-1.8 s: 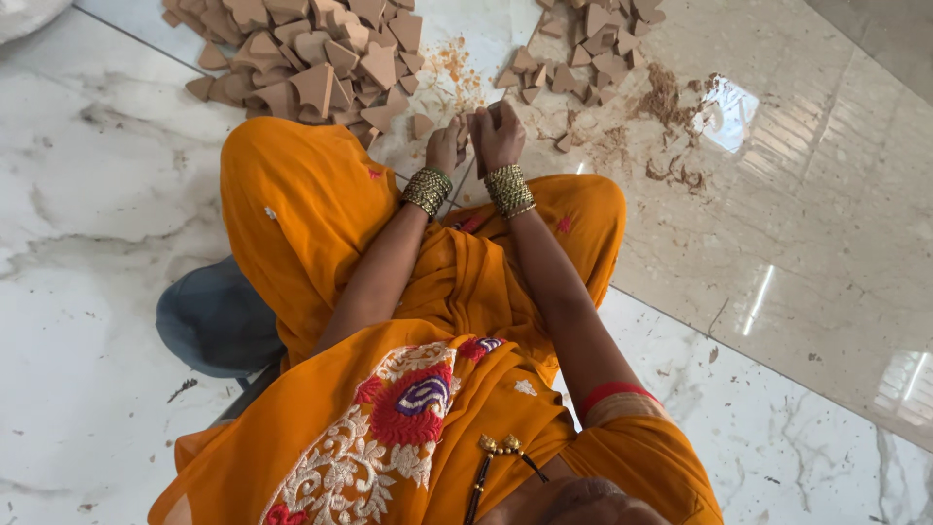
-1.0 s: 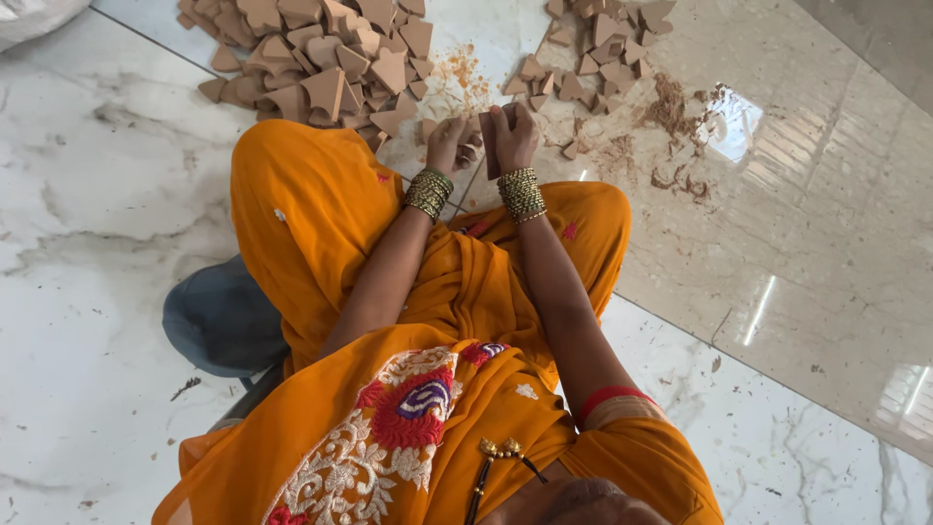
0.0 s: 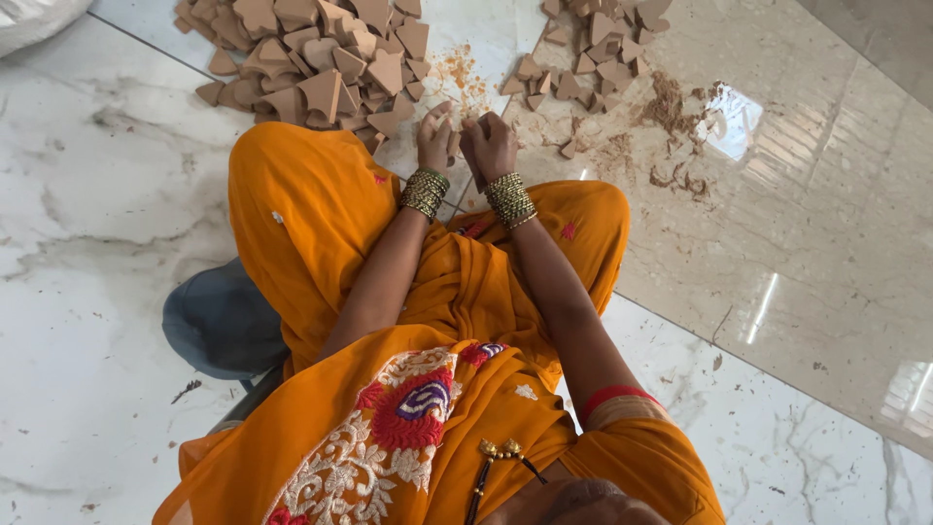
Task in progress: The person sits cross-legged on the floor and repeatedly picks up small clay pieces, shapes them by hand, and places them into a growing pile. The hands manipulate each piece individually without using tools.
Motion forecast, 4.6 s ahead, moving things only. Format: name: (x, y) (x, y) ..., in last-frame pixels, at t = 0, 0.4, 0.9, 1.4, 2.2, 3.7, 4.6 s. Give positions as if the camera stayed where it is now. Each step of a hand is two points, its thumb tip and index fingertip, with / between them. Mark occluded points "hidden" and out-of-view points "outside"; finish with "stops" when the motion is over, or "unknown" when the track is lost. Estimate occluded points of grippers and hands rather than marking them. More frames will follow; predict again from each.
brown sandpaper piece: (472, 160) (474, 165) (480, 157) (476, 166) (472, 152) (492, 150) (492, 155)
heart-shaped clay piece: (424, 130) (424, 130) (424, 130) (424, 130) (424, 130) (424, 130) (446, 126)
left hand: (455, 100)/(461, 81) (453, 95)/(463, 87) (454, 95)/(470, 100) (463, 91)/(487, 84) (456, 116)/(468, 103) (407, 80)/(407, 71) (439, 95)/(454, 81)
right hand: (458, 105)/(477, 120) (455, 109)/(466, 125) (464, 103)/(468, 116) (443, 121)/(450, 138) (472, 102)/(483, 116) (490, 107)/(503, 118) (483, 98)/(491, 115)

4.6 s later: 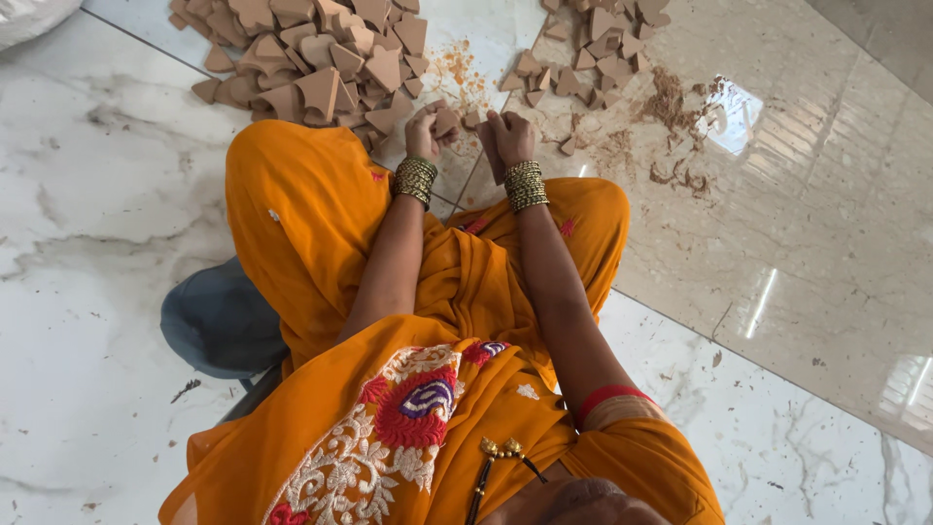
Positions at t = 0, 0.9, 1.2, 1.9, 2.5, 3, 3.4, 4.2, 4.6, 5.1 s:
brown sandpaper piece: (491, 152) (483, 142) (502, 137) (480, 155) (465, 158) (481, 149) stops
heart-shaped clay piece: (445, 122) (470, 131) (477, 126) hidden hidden hidden hidden hidden hidden hidden
left hand: (438, 91)/(452, 77) (485, 115)/(495, 93) (482, 112)/(490, 91) (398, 72)/(423, 53) (440, 96)/(458, 98) (440, 90)/(465, 85) (477, 108)/(486, 79) (483, 114)/(488, 82) stops
right hand: (482, 94)/(491, 112) (486, 91)/(496, 108) (515, 81)/(521, 100) (472, 121)/(480, 87) (453, 118)/(477, 100) (477, 88)/(473, 96) (477, 90)/(474, 94) (472, 93)/(477, 109) stops

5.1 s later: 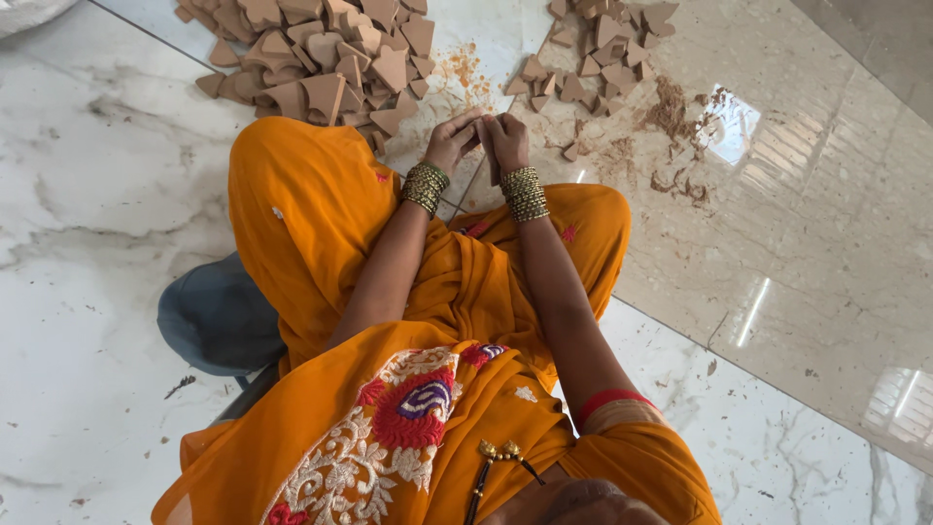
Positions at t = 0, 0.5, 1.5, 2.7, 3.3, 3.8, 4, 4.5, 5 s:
left hand: (486, 111)/(495, 90) (489, 114)/(499, 94) (493, 118)/(500, 102) (491, 115)/(496, 106) (497, 124)/(505, 113) (496, 128)/(490, 123) (488, 125)/(485, 122) (486, 124)/(483, 114) (480, 119)/(475, 100)
right hand: (479, 98)/(483, 113) (485, 95)/(486, 111) (496, 92)/(500, 114) (505, 91)/(514, 108) (507, 89)/(512, 108) (500, 94)/(506, 109) (483, 100)/(492, 113) (493, 99)/(502, 111) (495, 99)/(505, 109)

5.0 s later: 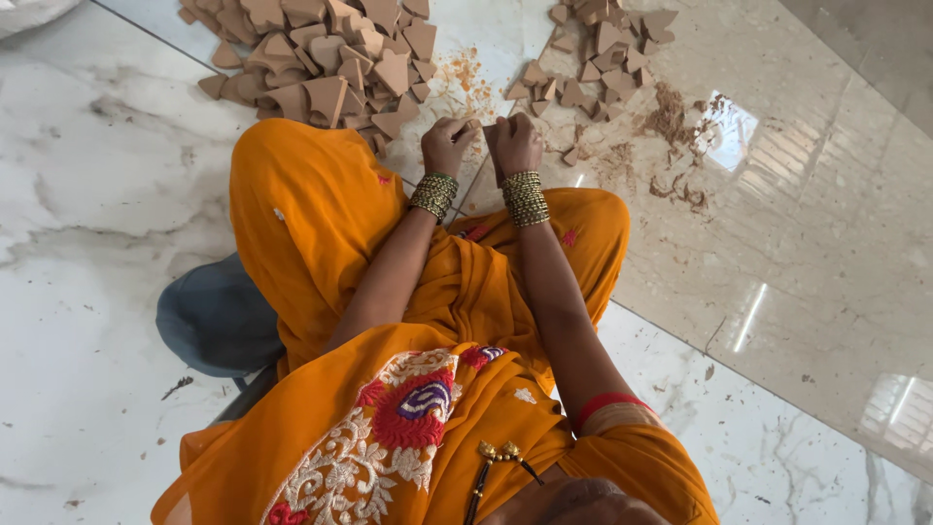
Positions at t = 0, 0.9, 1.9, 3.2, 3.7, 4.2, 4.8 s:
left hand: (481, 124)/(475, 104) (480, 125)/(477, 108) (493, 137)/(491, 128) (491, 128)/(475, 135) (491, 129)/(483, 124) stops

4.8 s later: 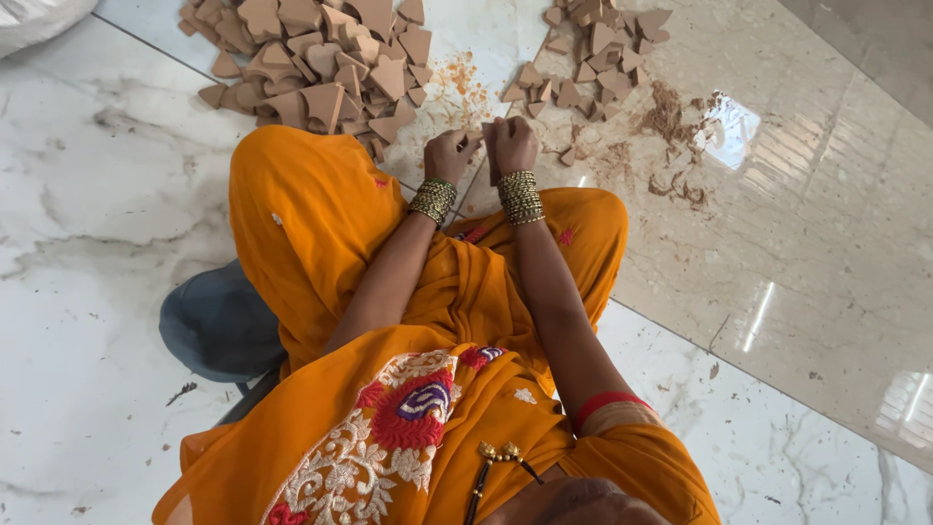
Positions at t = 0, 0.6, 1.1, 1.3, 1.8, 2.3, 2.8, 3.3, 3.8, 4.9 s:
brown sandpaper piece: (490, 149) (494, 158) (517, 154) (514, 154) (516, 152) (504, 145) (488, 154) (496, 131) (496, 126) (484, 134)
small triangular clay piece: (535, 108) (535, 108) (535, 108) (535, 108) (529, 116) (508, 115) (471, 123) (451, 113) (468, 120) (467, 133)
left hand: (487, 128)/(476, 128) (388, 85)/(420, 62) (442, 115)/(461, 115) (445, 117)/(464, 118) (453, 124)/(470, 126) (483, 135)/(481, 114) (478, 121)/(475, 91) (467, 121)/(472, 95) (472, 139)/(474, 115) (471, 140)/(475, 131)
right hand: (495, 100)/(502, 114) (491, 110)/(503, 122) (526, 127)/(547, 94) (510, 137)/(539, 86) (511, 135)/(532, 91) (490, 97)/(491, 82) (468, 109)/(460, 102) (488, 110)/(492, 96) (490, 125)/(497, 123) (484, 108)/(483, 119)

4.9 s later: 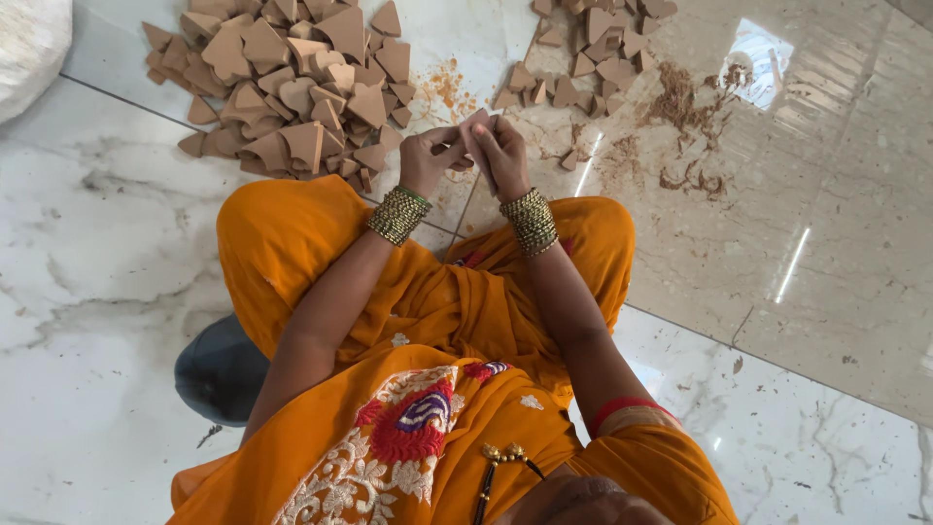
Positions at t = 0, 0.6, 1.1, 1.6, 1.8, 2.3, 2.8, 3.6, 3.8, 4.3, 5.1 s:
brown sandpaper piece: (478, 143) (480, 149) (495, 141) (486, 145) (484, 144) (476, 146) (483, 141) (501, 129) (490, 147) (496, 139) (505, 132)
small triangular clay piece: (459, 147) (462, 142) (472, 145) (459, 133) (460, 143) (455, 144) (460, 148) (467, 146) (460, 128) (470, 143) (462, 127)
left hand: (467, 147)/(469, 136) (465, 143)/(465, 123) (472, 153)/(478, 127) (460, 132)/(466, 115) (460, 131)/(467, 121) (453, 128)/(464, 119) (462, 134)/(471, 125) (461, 134)/(474, 123) (453, 123)/(464, 100) (466, 133)/(478, 135) (451, 119)/(464, 115)
right hand: (475, 116)/(476, 127) (480, 120)/(474, 133) (497, 108)/(495, 122) (485, 113)/(485, 125) (484, 109)/(487, 125) (473, 123)/(485, 128) (479, 119)/(490, 130) (502, 99)/(507, 107) (493, 121)/(500, 131) (499, 112)/(504, 122) (506, 103)/(513, 108)

